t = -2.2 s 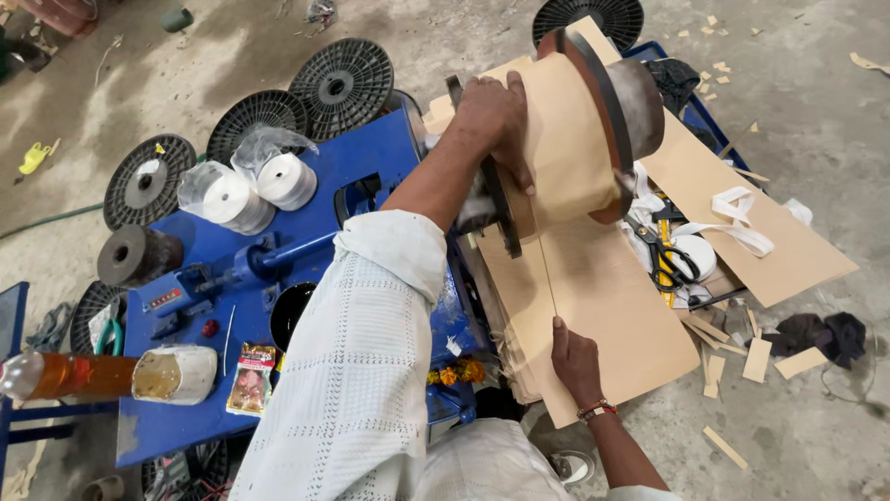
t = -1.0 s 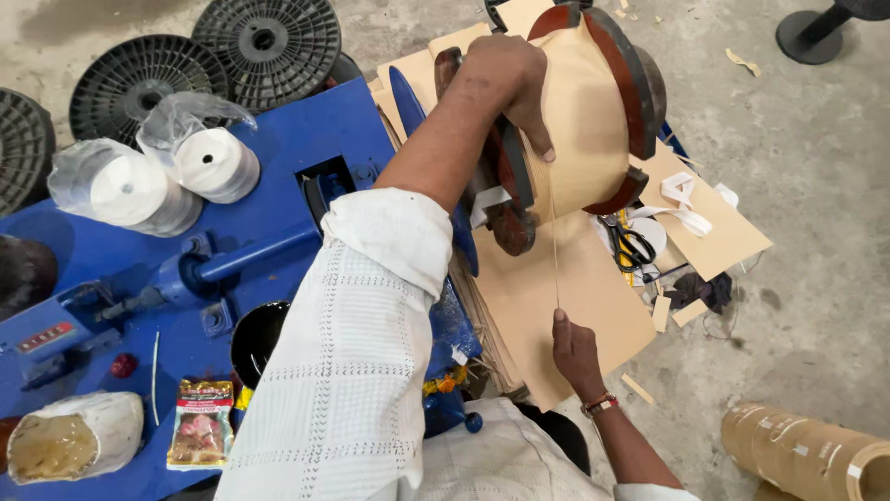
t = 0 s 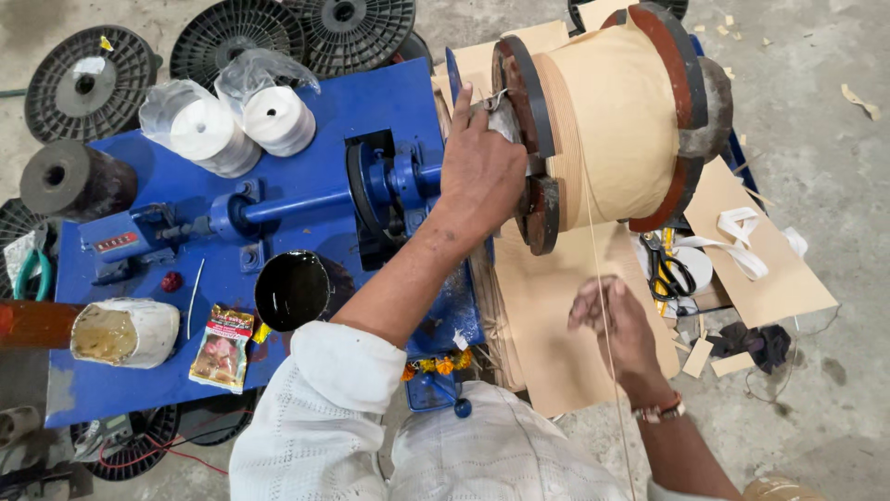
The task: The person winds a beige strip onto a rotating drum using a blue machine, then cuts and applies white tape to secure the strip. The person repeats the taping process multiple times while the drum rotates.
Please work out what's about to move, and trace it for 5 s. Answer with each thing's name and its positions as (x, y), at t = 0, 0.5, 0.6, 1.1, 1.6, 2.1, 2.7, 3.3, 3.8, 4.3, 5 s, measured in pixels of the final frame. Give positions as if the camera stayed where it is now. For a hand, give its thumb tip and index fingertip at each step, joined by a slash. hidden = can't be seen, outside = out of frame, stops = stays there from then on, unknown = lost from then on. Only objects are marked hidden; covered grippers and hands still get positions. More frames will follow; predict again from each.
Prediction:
thin beige winding strip: (595, 257) (591, 240) (592, 239) (592, 240) (594, 238) (595, 237) (598, 242) (597, 236) (595, 215) (593, 210) (593, 232)
short white tape piece: (498, 100) (538, 161) (549, 169) (559, 166) (566, 165) (581, 162) (570, 170) (578, 168) (574, 135) (563, 85) (548, 57)
left hand: (501, 171)/(492, 175) (542, 167)/(533, 173) (550, 176)/(540, 183) (551, 165)/(547, 179) (558, 165)/(547, 186) (563, 165)/(552, 184) (559, 197)/(550, 174) (531, 243)/(577, 140) (529, 206)/(572, 116) (528, 204)/(576, 138) (505, 190)/(491, 130)
right hand: (620, 282)/(588, 294) (590, 183)/(599, 174) (586, 184)/(594, 168) (576, 188)/(584, 165) (576, 184)/(589, 158) (594, 172)/(597, 167) (601, 160)/(604, 160) (593, 162)/(602, 168) (595, 126)/(606, 120) (596, 78)/(599, 69) (598, 159)/(613, 169)

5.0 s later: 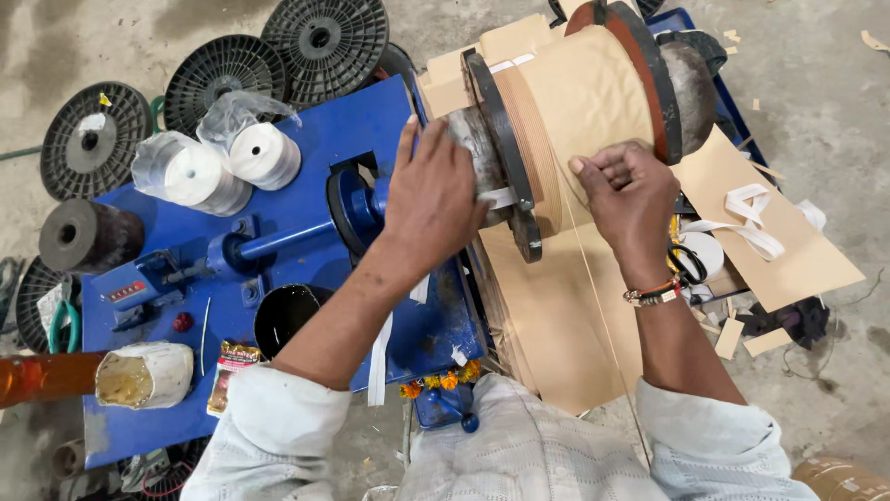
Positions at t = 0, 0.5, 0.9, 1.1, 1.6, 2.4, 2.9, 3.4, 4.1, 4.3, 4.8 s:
thin beige winding strip: (577, 237) (578, 243) (579, 249) (583, 256) (586, 273) (582, 266) (575, 231) (576, 223) (580, 244) (581, 246) (581, 252)
short white tape piece: (496, 198) (503, 195) (527, 219) (527, 222) (548, 203) (547, 204) (542, 157) (521, 78) (508, 65) stops
short white tape piece: hidden hidden hidden hidden hidden hidden hidden (494, 209) (494, 209) (506, 203) (516, 217)
left hand: (484, 202)/(462, 145) (488, 214)/(482, 221) (532, 226)/(521, 233) (533, 229)/(525, 233) (555, 228)/(541, 228) (517, 192)/(548, 135) (504, 154)/(540, 124) (515, 158)/(552, 122) (482, 175)/(481, 128) (482, 207)/(474, 193) (503, 250)/(503, 247)
right hand: (576, 160)/(593, 167) (574, 161)/(593, 168) (574, 168)/(590, 169) (575, 199)/(580, 186) (553, 233)/(568, 200) (570, 195)/(573, 192) (569, 149)/(578, 139) (551, 60)/(553, 54) (573, 169)/(586, 169) stops

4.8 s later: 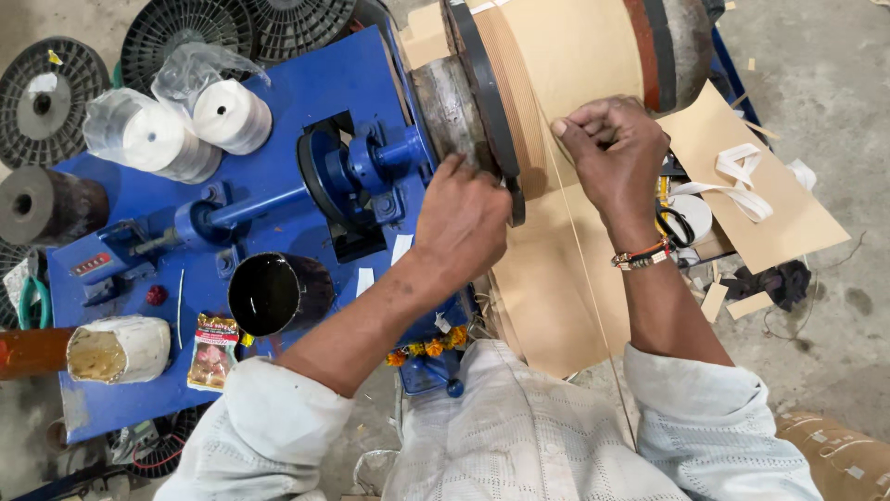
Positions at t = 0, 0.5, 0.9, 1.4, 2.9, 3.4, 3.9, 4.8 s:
thin beige winding strip: (569, 212) (567, 208) (569, 218) (574, 237) (566, 211) (564, 191) (570, 213) (571, 218)
short white tape piece: (499, 172) (510, 188) (521, 178) (539, 168) (531, 136) (507, 37) (493, 9) (493, 9)
left hand: (487, 210)/(487, 208) (519, 202)/(514, 209) (524, 192)/(519, 196) (520, 193)/(520, 199) (495, 158)/(531, 86) (502, 117)/(544, 71) (485, 145)/(519, 60) (475, 163)/(465, 163)
right hand: (560, 123)/(574, 124) (561, 127)/(574, 125) (563, 161)/(564, 147) (542, 183)/(556, 164) (560, 142)/(573, 146) (546, 32)/(558, 38) (561, 145)/(572, 150) (555, 135)/(568, 136)

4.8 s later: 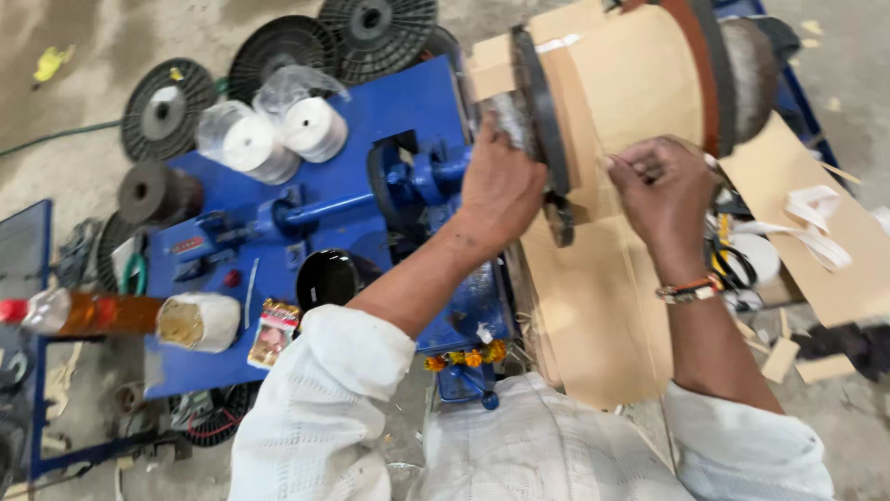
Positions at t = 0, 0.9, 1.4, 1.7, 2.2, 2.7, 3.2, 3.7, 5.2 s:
paper-covered winding drum: (623, 109) (626, 105) (626, 105) (626, 105) (626, 105) (624, 111) (628, 113) (627, 127) (630, 115)
thin beige winding strip: (622, 244) (627, 248) (629, 264) (629, 264) (625, 255) (623, 265) (620, 249) (619, 230) (619, 301)
short white tape piece: hidden (556, 207) (575, 201) (593, 192) (592, 193) (589, 191) (590, 182) (596, 90) (594, 163)
left hand: (529, 183)/(519, 183) (565, 216)/(555, 225) (579, 214)/(576, 217) (569, 214)/(573, 218) (578, 217)/(574, 205) (548, 195)/(581, 140) (556, 186)/(596, 124) (559, 116)/(593, 91) (548, 189)/(589, 105)
right hand: (612, 162)/(625, 164) (617, 174)/(623, 170) (587, 230)/(601, 194) (594, 201)/(611, 186) (617, 191)/(617, 186) (609, 186)/(616, 184) (613, 180)/(626, 185) (614, 88)/(626, 82) (623, 369)/(624, 347)

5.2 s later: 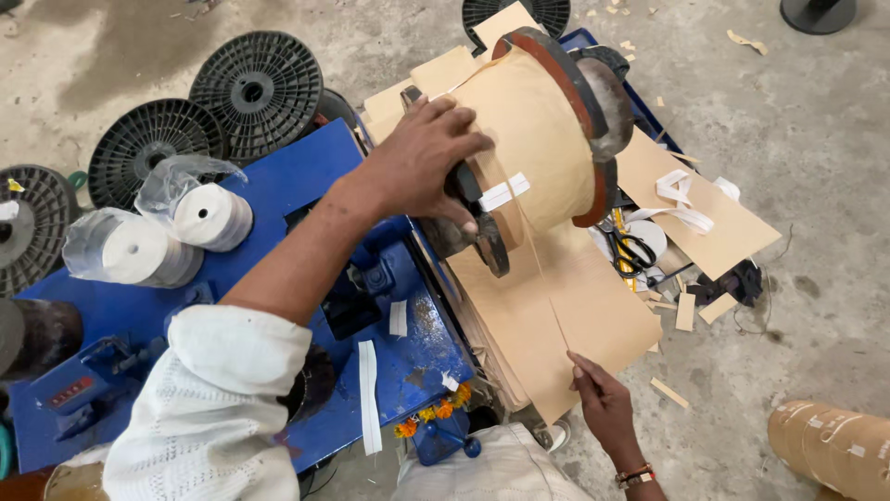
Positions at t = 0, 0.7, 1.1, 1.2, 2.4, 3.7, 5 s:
paper-covered winding drum: (517, 146) (486, 151) (486, 144) (491, 147) (518, 134) (536, 116) (535, 117)
thin beige winding strip: (552, 306) (532, 317) (530, 318) (534, 324) (558, 298) (557, 255) (556, 248)
short white tape piece: (503, 192) (503, 192) (482, 176) (479, 163) hidden hidden hidden
left hand: (467, 225)/(482, 144) (479, 159)/(448, 125) (473, 169)/(440, 102) (468, 172)/(440, 95) (495, 166)/(476, 107) (520, 164)/(505, 92) (521, 165)/(504, 83)
right hand: (575, 368)/(569, 348) (593, 424)/(586, 403) (594, 430)/(590, 413) (593, 430)/(588, 415) (590, 380)/(584, 394) (573, 324)/(563, 333) (568, 310)/(567, 348)

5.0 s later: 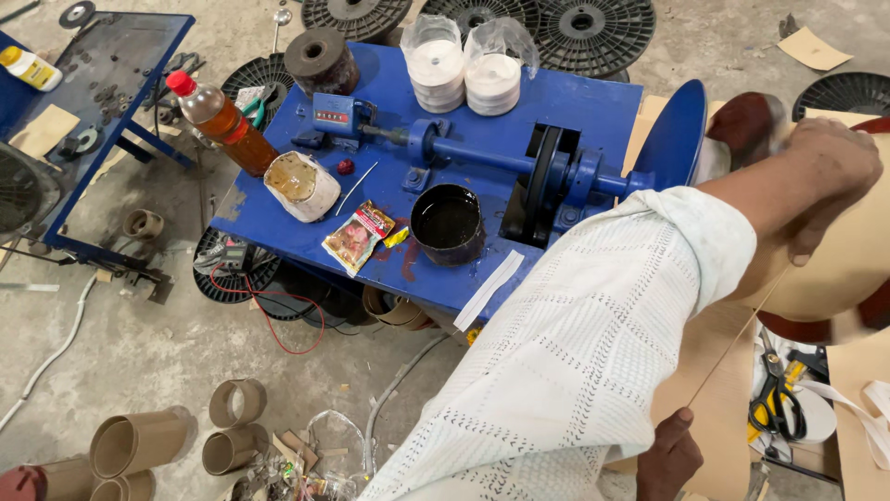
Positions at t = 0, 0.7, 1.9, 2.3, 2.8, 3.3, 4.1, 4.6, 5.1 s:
paper-covered winding drum: (832, 230) (829, 233) (822, 231) (821, 229) (808, 233) (807, 229) (818, 240) (822, 234) (717, 218)
thin beige winding strip: (726, 351) (721, 357) (713, 358) (710, 359) (700, 369) (701, 373) (695, 394) (761, 424) (761, 424)
left hand: (785, 254)/(843, 176) (790, 265)/(844, 179) (790, 265)/(846, 173) (794, 269)/(855, 147) (776, 263)/(848, 140) (782, 259)/(831, 157) (807, 208)/(816, 190) (872, 226)/outside (479, 288)/(490, 259)
right hand: (687, 406)/(646, 432) (680, 405)/(647, 431) (666, 407)/(637, 431) (663, 406)/(634, 429) (659, 416)/(631, 447) (659, 420)/(633, 450) (652, 484)/outside outside (489, 349)/(486, 326)

